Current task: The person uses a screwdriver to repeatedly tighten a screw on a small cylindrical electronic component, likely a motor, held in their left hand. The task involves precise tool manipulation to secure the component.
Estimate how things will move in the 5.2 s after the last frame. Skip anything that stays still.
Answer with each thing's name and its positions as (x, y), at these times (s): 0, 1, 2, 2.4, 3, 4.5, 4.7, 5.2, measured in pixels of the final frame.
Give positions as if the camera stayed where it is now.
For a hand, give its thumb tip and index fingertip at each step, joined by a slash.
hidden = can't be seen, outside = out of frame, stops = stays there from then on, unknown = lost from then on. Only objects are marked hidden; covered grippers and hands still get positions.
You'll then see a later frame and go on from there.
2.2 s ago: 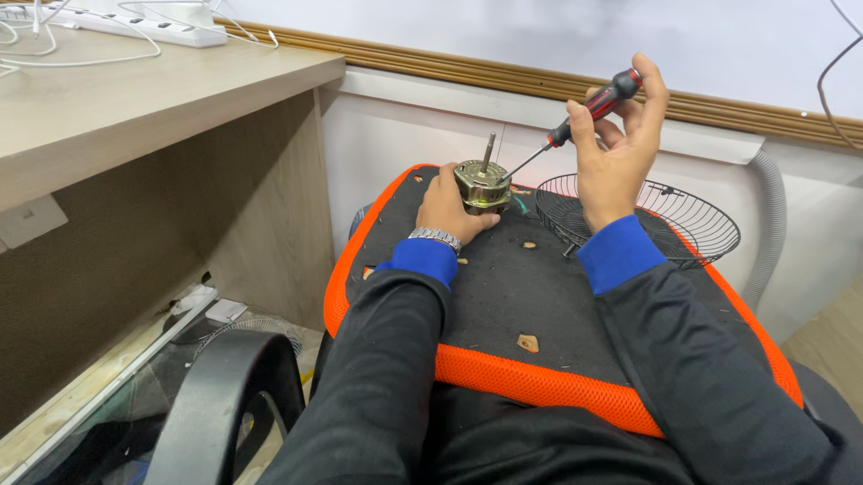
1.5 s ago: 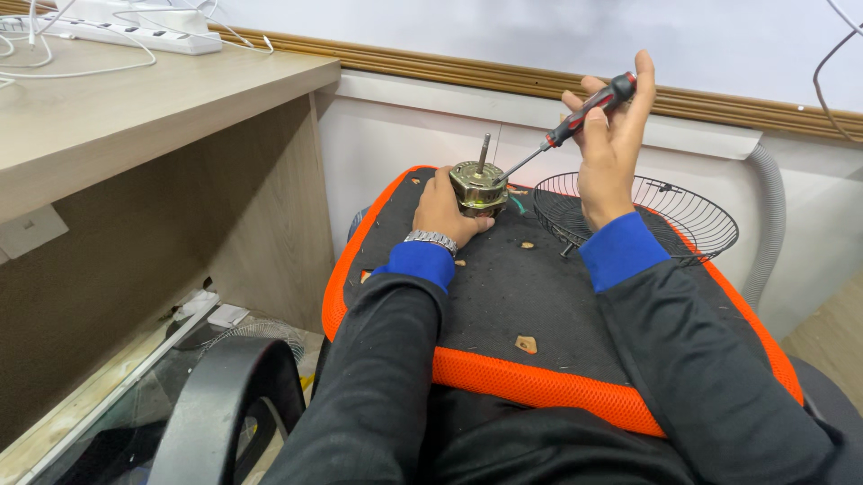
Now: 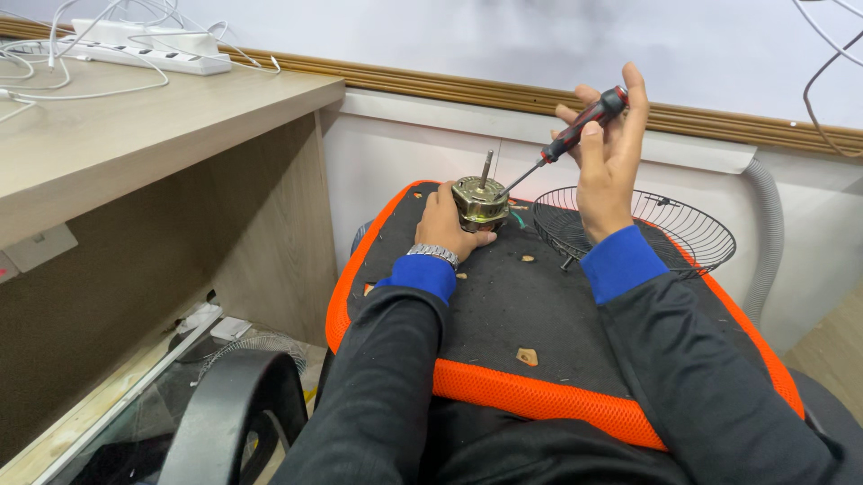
red and black screwdriver: (562, 143) (572, 147) (550, 146) (548, 144) (550, 143) (565, 144) (538, 127) (539, 132)
right hand: (591, 130)/(630, 79) (585, 121)/(636, 78) (562, 122)/(608, 80) (557, 127)/(602, 76) (543, 120)/(590, 61) (579, 128)/(635, 78) (565, 68)/(564, 29) (558, 91)/(581, 33)

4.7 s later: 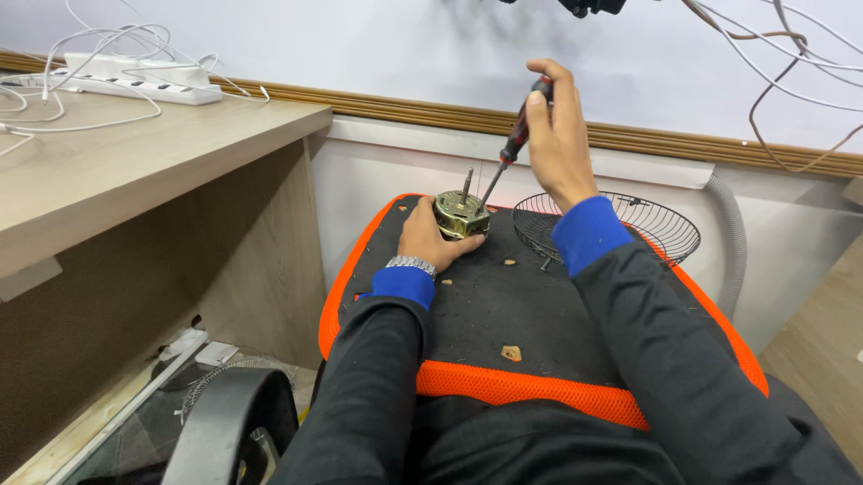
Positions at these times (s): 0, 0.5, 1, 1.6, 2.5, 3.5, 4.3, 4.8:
red and black screwdriver: (514, 143) (515, 147) (523, 153) (521, 152) (528, 157) (524, 153) (500, 155) (509, 157)
right hand: (534, 91)/(531, 57) (529, 110)/(546, 61) (530, 135)/(557, 82) (537, 126)/(565, 69) (531, 138)/(560, 96) (547, 126)/(561, 77) (504, 131)/(516, 66) (512, 140)/(528, 88)

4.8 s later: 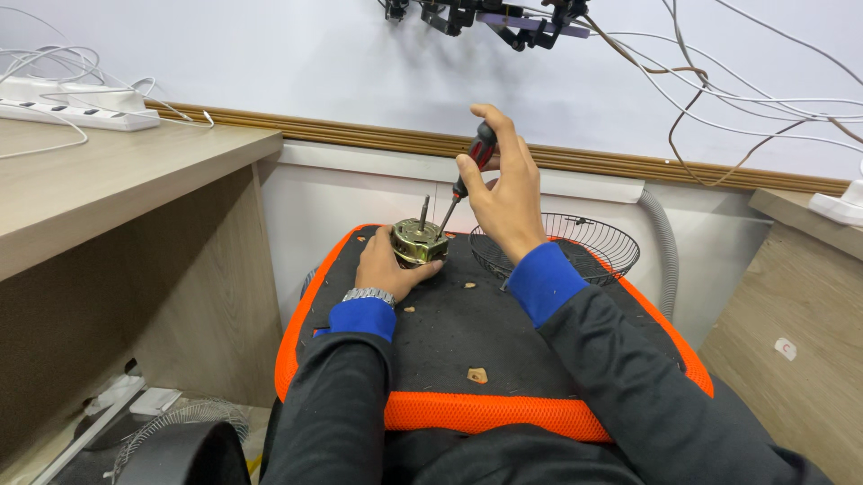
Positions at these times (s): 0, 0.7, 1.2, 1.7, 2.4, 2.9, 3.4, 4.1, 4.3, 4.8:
red and black screwdriver: (464, 182) (465, 179) (469, 182) (482, 185) (472, 176) (483, 188) (483, 182) (484, 185) (468, 172) (451, 169)
right hand: (466, 166)/(479, 118) (467, 151)/(484, 121) (514, 122)/(484, 125) (540, 132)/(504, 128) (497, 100)/(482, 116) (544, 135)/(511, 127) (501, 154)/(508, 135) (537, 135)/(502, 136) (483, 120)/(473, 127) (480, 92)/(447, 129)

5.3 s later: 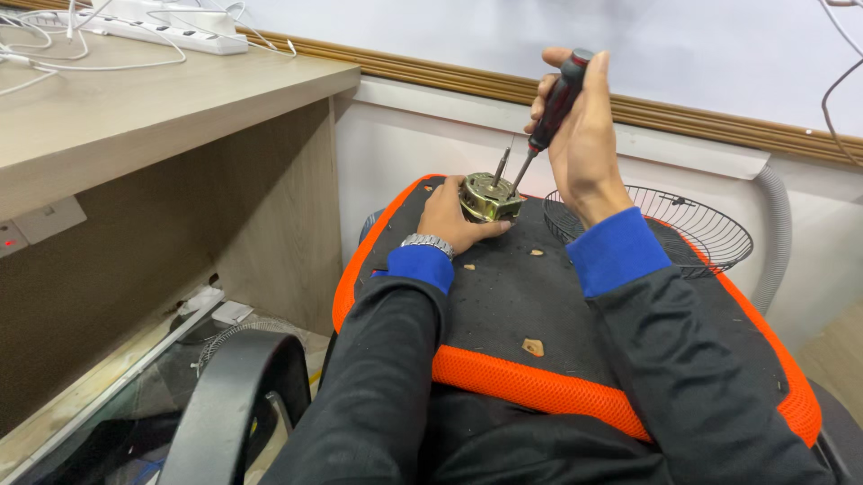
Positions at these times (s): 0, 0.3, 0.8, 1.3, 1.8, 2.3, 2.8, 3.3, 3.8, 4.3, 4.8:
red and black screwdriver: (546, 128) (572, 149) (575, 149) (583, 150) (580, 143) (586, 149) (584, 148) (582, 148) (583, 147) (585, 148) (592, 155)
right hand: (606, 49)/(549, 62) (641, 84)/(600, 94) (661, 99)/(603, 109) (648, 96)/(619, 97) (637, 103)/(617, 96) (687, 98)/(619, 96) (682, 98)/(617, 96) (668, 103)/(621, 102) (665, 105)/(621, 102) (653, 98)/(616, 102) (643, 91)/(623, 104)

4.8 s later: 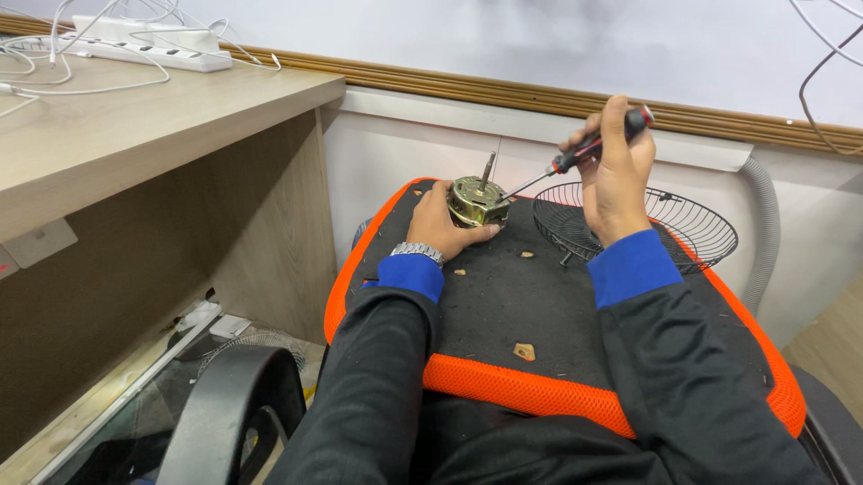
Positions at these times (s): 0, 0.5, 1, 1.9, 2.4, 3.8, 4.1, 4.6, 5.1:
left hand: (495, 230)/(452, 186) (495, 232)/(452, 187) (495, 232)/(453, 188) (494, 231)/(454, 188) (495, 231)/(452, 186) (496, 228)/(449, 182) (495, 228)/(449, 182) (496, 229)/(446, 163) (492, 228)/(490, 192)
right hand: (622, 91)/(604, 104) (621, 91)/(608, 119) (600, 104)/(601, 103) (587, 144)/(603, 87) (612, 111)/(608, 98) (595, 117)/(614, 119) (617, 122)/(614, 111) (598, 134)/(647, 98) (582, 125)/(636, 75)

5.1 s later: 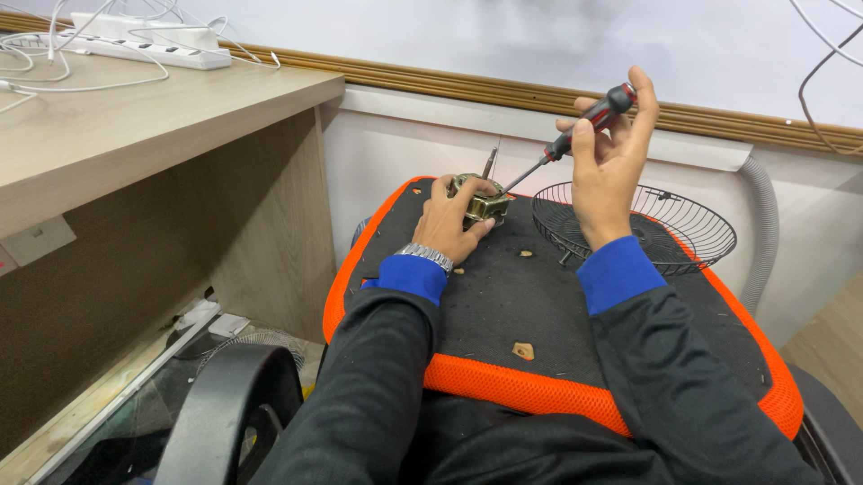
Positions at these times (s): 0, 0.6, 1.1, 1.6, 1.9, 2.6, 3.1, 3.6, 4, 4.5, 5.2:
red and black screwdriver: (566, 141) (575, 155) (576, 157) (571, 160) (565, 148) (575, 159) (577, 154) (578, 158) (567, 141) (577, 153) (575, 158)
left hand: (491, 228)/(489, 192) (492, 225)/(489, 193) (491, 226)/(486, 189) (495, 230)/(444, 169) (495, 229)/(442, 175) (493, 229)/(448, 186) (496, 232)/(444, 187) (497, 231)/(447, 185) stops
right hand: (581, 124)/(636, 75) (591, 117)/(609, 109) (608, 116)/(610, 118) (592, 115)/(596, 122) (612, 119)/(598, 106) (597, 110)/(606, 114) (588, 113)/(590, 109) (590, 115)/(600, 119) (599, 115)/(600, 113) (588, 118)/(599, 117) (629, 121)/(614, 118)

